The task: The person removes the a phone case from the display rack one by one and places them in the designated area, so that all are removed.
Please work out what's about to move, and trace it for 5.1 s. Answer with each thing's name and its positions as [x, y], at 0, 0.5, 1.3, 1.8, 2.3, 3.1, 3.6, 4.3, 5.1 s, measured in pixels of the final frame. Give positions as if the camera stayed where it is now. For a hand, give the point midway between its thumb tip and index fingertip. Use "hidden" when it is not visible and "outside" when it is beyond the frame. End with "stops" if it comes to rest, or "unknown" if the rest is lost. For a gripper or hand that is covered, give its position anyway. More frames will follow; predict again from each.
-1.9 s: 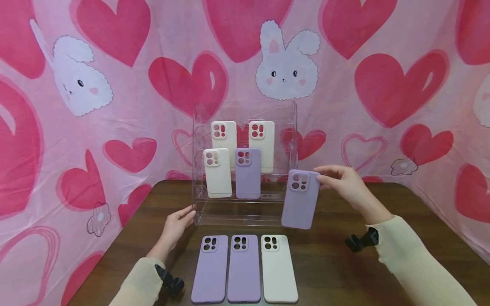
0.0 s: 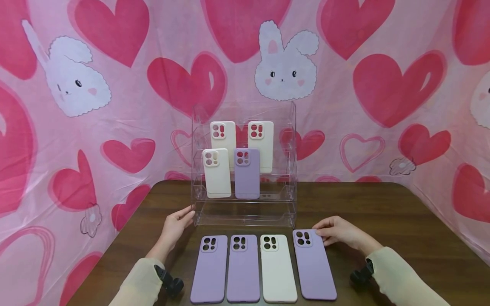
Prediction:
right hand: [315, 234] [314, 239] [314, 237] [313, 222] [306, 194] [278, 146] [266, 143] [255, 151] [254, 153]

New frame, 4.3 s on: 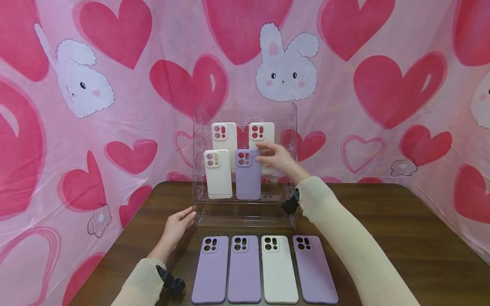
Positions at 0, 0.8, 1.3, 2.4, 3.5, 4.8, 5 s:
purple phone case: [248, 174] [248, 176] [249, 176] [263, 178] [303, 199] [341, 243] [345, 252]
right hand: [256, 151] [255, 153] [257, 156] [277, 155] [321, 175] [347, 216] [349, 223]

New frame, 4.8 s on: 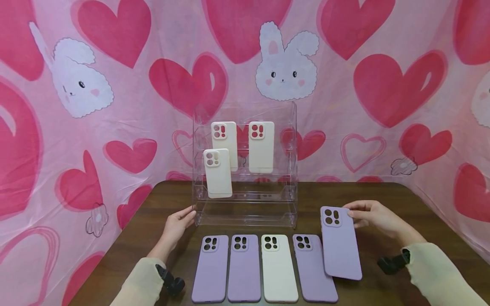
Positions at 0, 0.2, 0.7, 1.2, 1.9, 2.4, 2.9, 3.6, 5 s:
purple phone case: [341, 242] [345, 251] [349, 264] [349, 264] [350, 266] [347, 272] stops
right hand: [347, 215] [349, 222] [350, 235] [348, 238] [348, 240] [344, 224] [330, 199] [289, 172] [230, 151]

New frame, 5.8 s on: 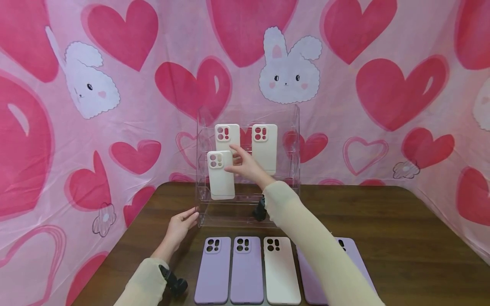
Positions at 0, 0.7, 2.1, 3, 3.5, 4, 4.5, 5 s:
cream phone case: [221, 175] [221, 177] [249, 169] [286, 184] [310, 189] [335, 201] [359, 219] [382, 236]
right hand: [225, 156] [227, 160] [261, 151] [301, 162] [328, 167] [353, 178] [373, 195] [393, 211]

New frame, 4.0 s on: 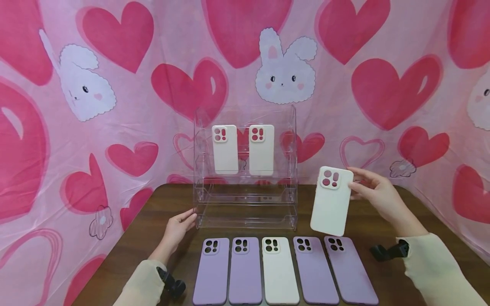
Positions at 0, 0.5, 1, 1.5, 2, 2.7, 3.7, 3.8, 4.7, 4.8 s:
cream phone case: [332, 201] [356, 218] [378, 234] hidden hidden [385, 267] stops
right hand: [350, 177] [369, 194] [389, 210] unknown

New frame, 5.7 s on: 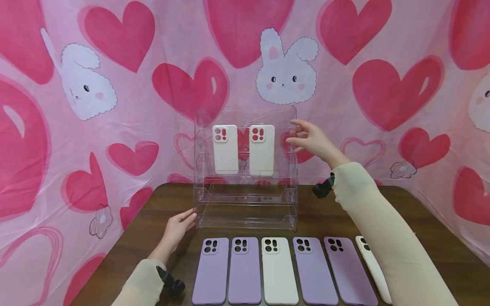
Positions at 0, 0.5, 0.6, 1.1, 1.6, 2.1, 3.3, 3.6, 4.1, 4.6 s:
cream phone case: [261, 150] [261, 150] [261, 150] [261, 150] [262, 151] [262, 151] [285, 146] [299, 150] [321, 162] [332, 182]
right hand: [289, 130] [279, 128] [277, 129] [272, 131] [271, 133] [272, 132] [299, 128] [315, 133] [335, 149] [347, 169]

